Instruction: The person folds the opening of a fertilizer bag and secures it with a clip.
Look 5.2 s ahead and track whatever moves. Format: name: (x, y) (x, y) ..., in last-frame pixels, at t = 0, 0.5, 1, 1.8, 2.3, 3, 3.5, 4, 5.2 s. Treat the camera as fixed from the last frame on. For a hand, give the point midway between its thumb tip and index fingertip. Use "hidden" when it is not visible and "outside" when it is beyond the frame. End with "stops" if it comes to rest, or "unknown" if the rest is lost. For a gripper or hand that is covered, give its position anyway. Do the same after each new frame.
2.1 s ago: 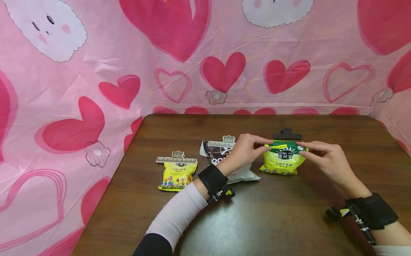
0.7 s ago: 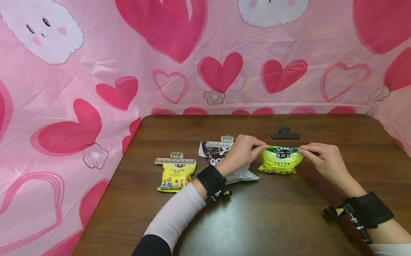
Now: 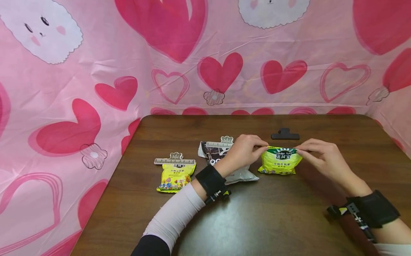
left hand: (268, 149) (278, 154) (280, 154) (278, 153) (277, 153) (275, 152) (269, 151) stops
right hand: (296, 153) (285, 156) (284, 154) (286, 156) (290, 156) (291, 157) (296, 156) (295, 157) (290, 130)

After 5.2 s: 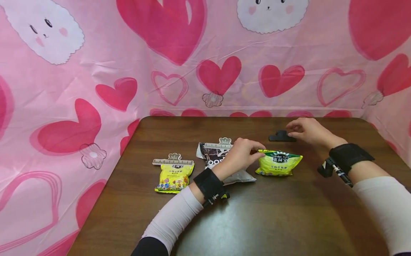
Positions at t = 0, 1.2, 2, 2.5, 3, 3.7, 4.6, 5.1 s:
black bag clip: (282, 137) (282, 137) (286, 135) (287, 138) (289, 140) (287, 146) (285, 149) (282, 152)
right hand: (287, 133) (282, 135) (287, 131) (289, 135) (292, 138) (291, 145) (288, 148) (284, 150)

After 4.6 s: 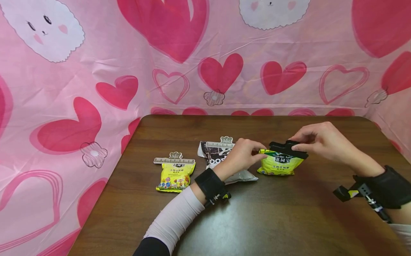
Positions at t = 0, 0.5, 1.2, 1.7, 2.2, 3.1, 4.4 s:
yellow and green fertilizer bag: (280, 164) (279, 163) (280, 163) (280, 164) (280, 165) (279, 164) (288, 167)
right hand: (291, 148) (287, 150) (285, 151) (284, 152) (285, 153) (293, 162) (299, 155)

